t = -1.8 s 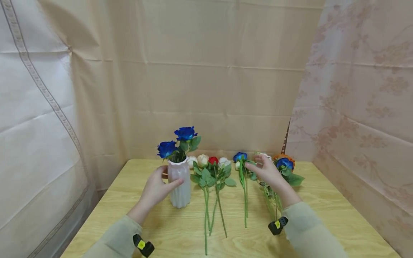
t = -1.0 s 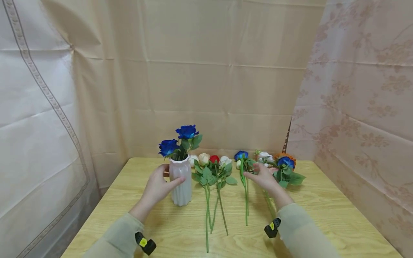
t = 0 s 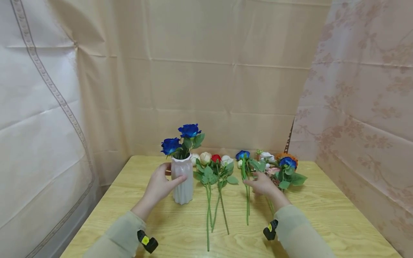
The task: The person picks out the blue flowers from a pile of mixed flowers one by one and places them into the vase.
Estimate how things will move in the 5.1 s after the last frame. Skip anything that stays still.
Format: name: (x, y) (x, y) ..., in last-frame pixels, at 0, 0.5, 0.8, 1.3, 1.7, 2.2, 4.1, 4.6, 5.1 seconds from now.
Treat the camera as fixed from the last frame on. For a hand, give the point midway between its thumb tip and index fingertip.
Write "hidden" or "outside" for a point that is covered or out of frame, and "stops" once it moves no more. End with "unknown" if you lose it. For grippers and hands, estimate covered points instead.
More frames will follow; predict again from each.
blue rose: (243, 156) (243, 156) (243, 156) (242, 155) (246, 153) (252, 150) (260, 115) (251, 113) (249, 115)
right hand: (249, 177) (250, 184) (249, 188) (248, 188) (249, 184) (252, 183) (249, 167) (242, 169) (241, 171)

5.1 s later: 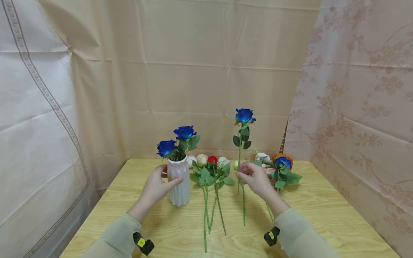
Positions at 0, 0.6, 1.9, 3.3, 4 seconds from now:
blue rose: (244, 116) (244, 118) (239, 120) (236, 125) (232, 127)
left hand: (178, 172) (171, 167) (203, 174) (224, 167) (229, 168)
right hand: (237, 172) (238, 174) (234, 177) (231, 180) (229, 182)

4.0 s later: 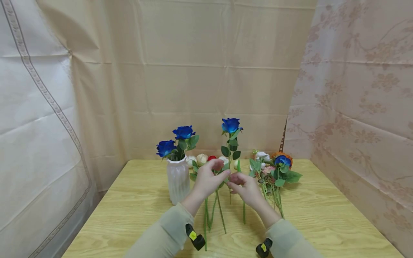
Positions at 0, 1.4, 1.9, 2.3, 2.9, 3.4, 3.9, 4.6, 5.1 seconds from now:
blue rose: (231, 126) (225, 127) (224, 126) (220, 126) (212, 123) (199, 115) (186, 107) (164, 96) (148, 89)
left hand: (228, 167) (228, 168) (224, 166) (220, 166) (213, 164) (204, 159) (195, 152) (181, 144) (171, 137)
right hand: (228, 181) (227, 183) (229, 181) (233, 179) (236, 177) (233, 174) (231, 170) (226, 166) (223, 162)

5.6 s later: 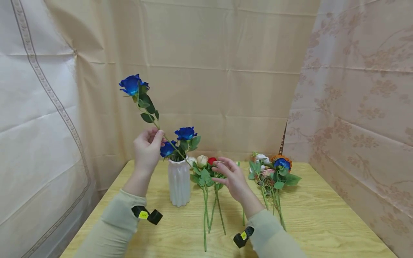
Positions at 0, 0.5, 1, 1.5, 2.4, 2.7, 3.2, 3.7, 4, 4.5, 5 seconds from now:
blue rose: (132, 85) (122, 80) (117, 74) (131, 74) (163, 85) (171, 92) (176, 103) (191, 115) (200, 121) (199, 131) (200, 130)
left hand: (163, 132) (156, 126) (151, 121) (157, 123) (173, 134) (175, 140) (178, 148) (183, 155) (182, 155) stops

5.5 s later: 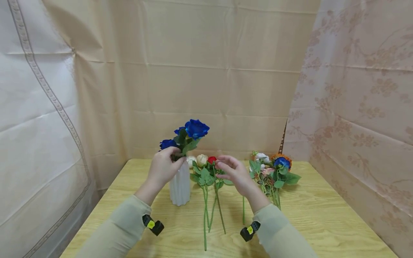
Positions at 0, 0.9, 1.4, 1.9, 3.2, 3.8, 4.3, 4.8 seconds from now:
white tulip with green stem: (243, 201) (243, 201) (243, 201) (243, 201) (243, 201) (243, 201) (243, 201) (238, 183)
left hand: (184, 156) (168, 153) (167, 157) (171, 165) (176, 168) stops
right hand: (219, 161) (225, 160) (226, 169) (230, 171) (254, 162) (266, 159) (261, 169) (239, 180)

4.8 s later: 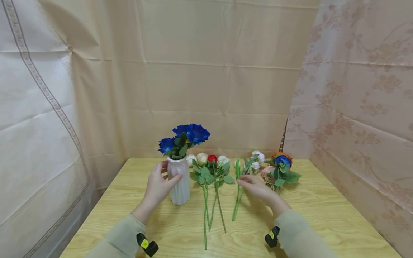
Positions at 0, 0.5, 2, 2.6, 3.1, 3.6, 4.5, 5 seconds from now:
blue rose: (283, 162) (283, 162) (285, 164) (287, 163) (285, 165) (289, 165) (284, 172) (282, 175)
right hand: (240, 179) (247, 171) (261, 172) (266, 173) (253, 175) (267, 173) (279, 158) (274, 164)

